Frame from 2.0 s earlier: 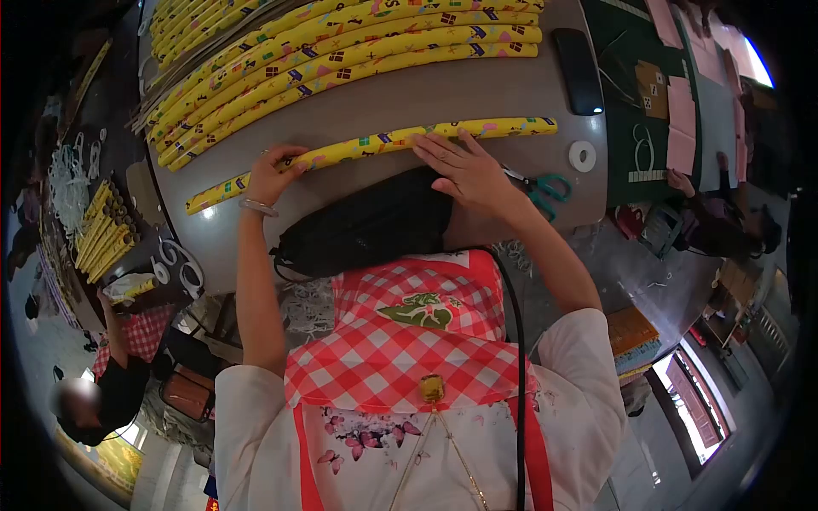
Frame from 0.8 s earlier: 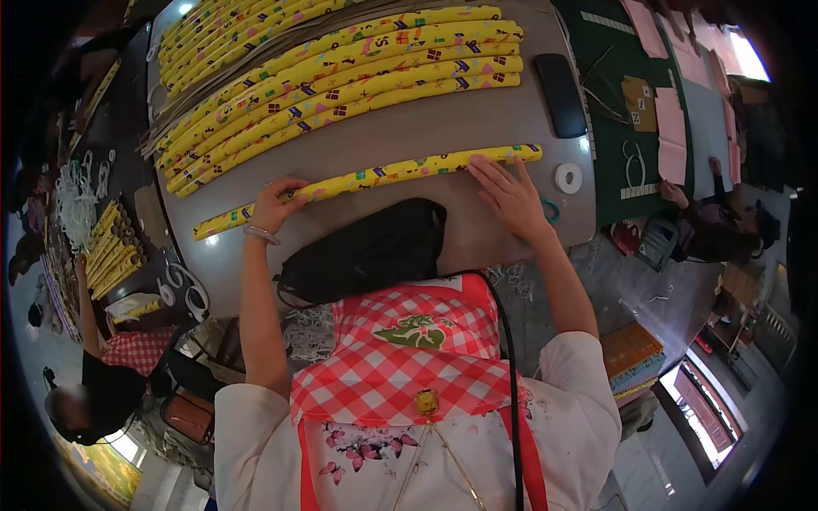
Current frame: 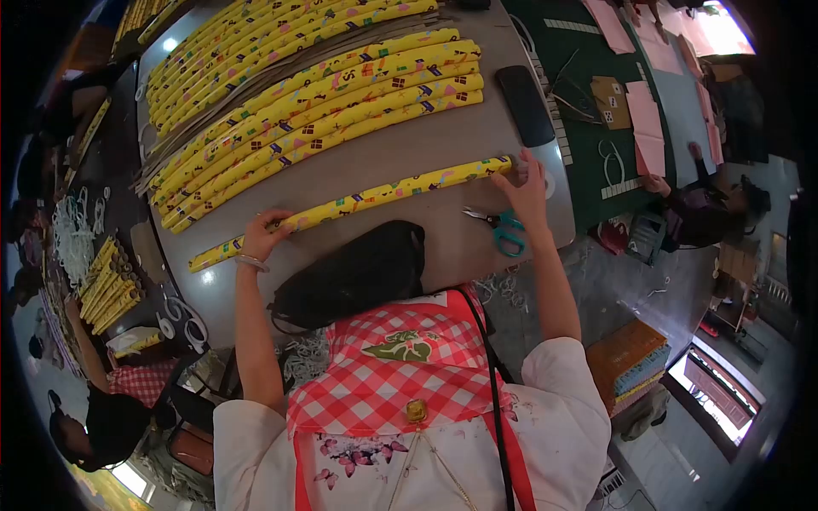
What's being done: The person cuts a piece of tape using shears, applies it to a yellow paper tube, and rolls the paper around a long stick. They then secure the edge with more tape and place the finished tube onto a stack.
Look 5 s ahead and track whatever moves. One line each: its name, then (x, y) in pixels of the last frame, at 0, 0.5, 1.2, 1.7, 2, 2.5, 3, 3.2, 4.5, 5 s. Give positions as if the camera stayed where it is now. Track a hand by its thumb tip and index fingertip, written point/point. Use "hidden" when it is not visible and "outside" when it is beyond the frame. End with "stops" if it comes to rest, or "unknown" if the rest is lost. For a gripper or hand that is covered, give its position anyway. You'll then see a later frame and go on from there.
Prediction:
left hand: (290, 225)/(290, 216) (290, 226)/(288, 217) (289, 225)/(289, 216) (290, 225)/(289, 217) (290, 225)/(289, 217) (291, 229)/(291, 217) (439, 200)/(438, 191) (457, 191)/(454, 182) (414, 181)/(415, 164) (424, 193)/(417, 179)
right hand: (499, 175)/(524, 151) (491, 167)/(509, 142) (511, 159)/(515, 144) (477, 173)/(482, 154) (469, 177)/(474, 163) (474, 179)/(472, 165) (475, 182)/(477, 174) (476, 182)/(478, 174) (468, 174)/(466, 167) (478, 176)/(476, 167)

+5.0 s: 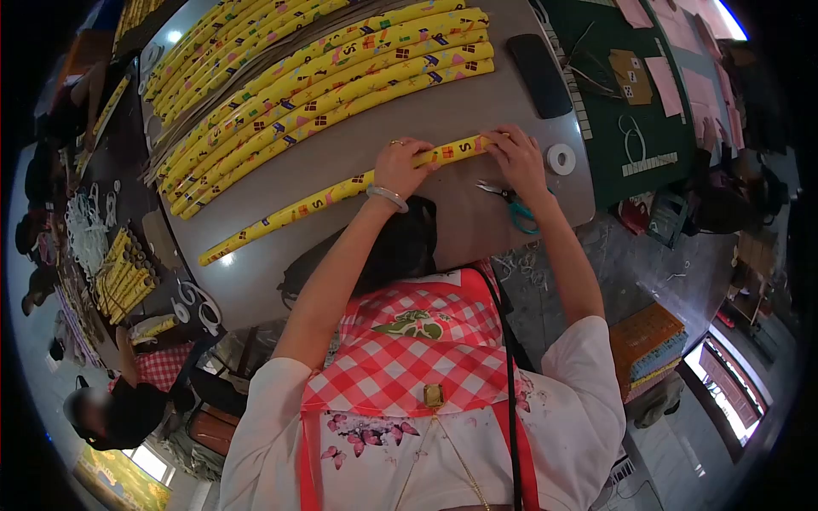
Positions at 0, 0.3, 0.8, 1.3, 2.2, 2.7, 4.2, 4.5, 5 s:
yellow patterned paper tube: (350, 188) (352, 194) (347, 175) (365, 164) (360, 189) (359, 195) (356, 218) stops
left hand: (435, 167)/(427, 152) (437, 177)/(430, 157) (427, 139)/(425, 128) (436, 123)/(436, 127) (481, 174)/(467, 144) (476, 172)/(491, 156) (476, 183)/(486, 172) (477, 184)/(481, 170) (478, 192)/(486, 183)
right hand: (491, 148)/(489, 138) (493, 159)/(490, 150) (515, 124)/(513, 115) (491, 137)/(516, 123) (550, 136)/(548, 125) (552, 150)/(549, 138) (559, 172)/(554, 163) (559, 173)/(555, 164) (558, 180)/(553, 174)

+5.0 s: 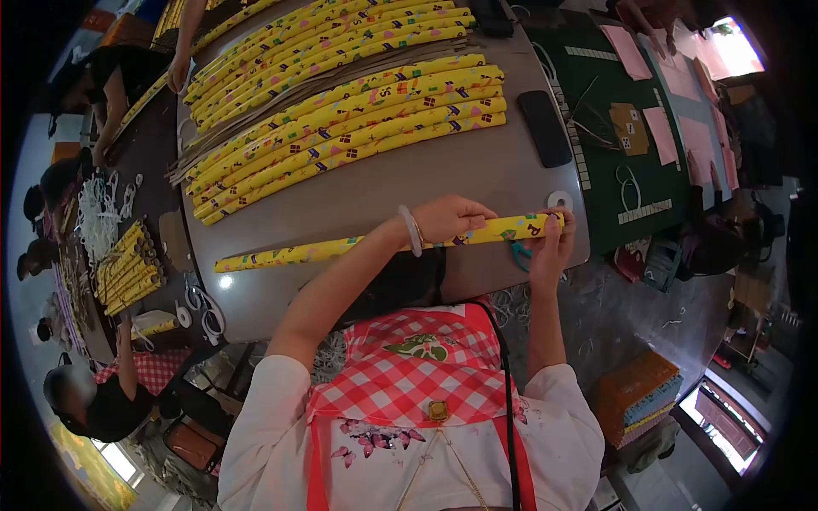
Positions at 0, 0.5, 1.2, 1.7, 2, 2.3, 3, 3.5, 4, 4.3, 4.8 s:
yellow patterned paper tube: (378, 241) (376, 246) (358, 221) (349, 233) (346, 231) (343, 232) (311, 240) (314, 246) (330, 253) (340, 254) (342, 261)
left hand: (487, 224)/(494, 218) (484, 237)/(489, 230) (274, 240)/(272, 230) (296, 266)/(294, 263) (296, 258)/(293, 259) (296, 257)/(293, 260) (287, 242)/(287, 235) (280, 247)/(282, 238) (275, 253)/(293, 248) (254, 254)/(274, 251) (236, 272)/(277, 260)
right hand: (555, 216)/(551, 211) (555, 220)/(551, 215) (517, 176)/(532, 166) (392, 219)/(384, 199) (375, 233)/(365, 213) (363, 233)/(359, 216) (335, 239)/(330, 226) (372, 237)/(366, 228) (396, 244)/(390, 238) (411, 244)/(407, 239) (410, 249)/(404, 246)

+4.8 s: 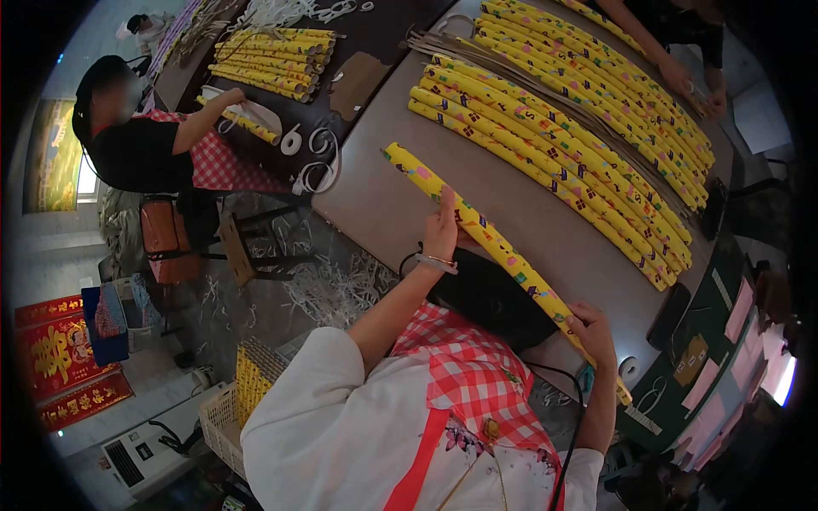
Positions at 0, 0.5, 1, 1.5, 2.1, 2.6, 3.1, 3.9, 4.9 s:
yellow patterned paper tube: (528, 278) (529, 285) (533, 291) (537, 283) outside (550, 261) (568, 281) (571, 282) (562, 284)
left hand: (444, 189)/(474, 216) (440, 179)/(447, 185) (430, 173)/(442, 186) (397, 189)/(460, 178) unknown
right hand: (568, 318)/(563, 309) (573, 327)/(567, 319) (581, 340)/(576, 331) (590, 338)/(583, 334) (705, 297)/(712, 269) (666, 335)/(669, 312) (659, 318)/(657, 305) (660, 324)/(663, 307) (664, 337)/(665, 320)

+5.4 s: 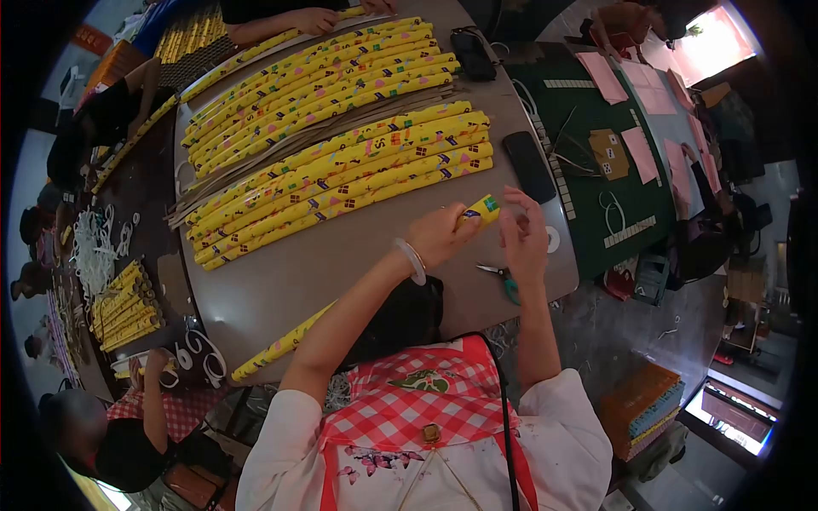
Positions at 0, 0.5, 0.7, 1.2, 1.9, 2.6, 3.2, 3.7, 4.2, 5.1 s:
yellow patterned paper tube: (358, 290) (357, 298) (356, 300) (355, 300) (358, 300) (354, 306) stops
left hand: (476, 219)/(460, 228) (482, 233)/(467, 236) (483, 237)/(468, 238) (483, 232)/(480, 219) (485, 236)/(483, 219) (483, 235)/(485, 228) (486, 230)/(486, 224) (483, 237)/(486, 246) (489, 235)/(494, 237) (479, 248)/(480, 248)
right hand: (504, 214)/(510, 195) (498, 233)/(495, 217) (499, 233)/(488, 221) (495, 236)/(479, 219) (493, 231)/(480, 222) (507, 224)/(482, 221) (503, 231)/(485, 229) (499, 233)/(479, 227) (500, 232)/(481, 226) (493, 248)/(480, 231)

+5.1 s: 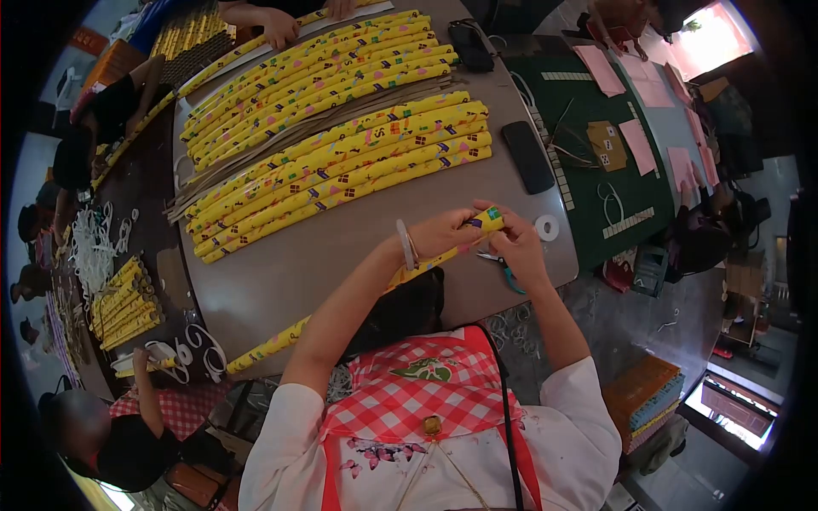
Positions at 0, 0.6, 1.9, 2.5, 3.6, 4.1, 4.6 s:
yellow patterned paper tube: (355, 296) (354, 296) (352, 301) (355, 291) (355, 282) (343, 275) (340, 276)
left hand: (480, 232)/(480, 234) (483, 232)/(483, 237) (483, 235)/(484, 238) (467, 226)/(464, 208) (236, 349)/(235, 348) (228, 333)/(232, 336) (245, 323)/(252, 334)
right hand: (493, 233)/(480, 216) (493, 230)/(480, 208) (494, 213)/(483, 209) (497, 202)/(484, 201) (493, 203)/(501, 191) (485, 184)/(495, 174) (486, 182)/(495, 178)

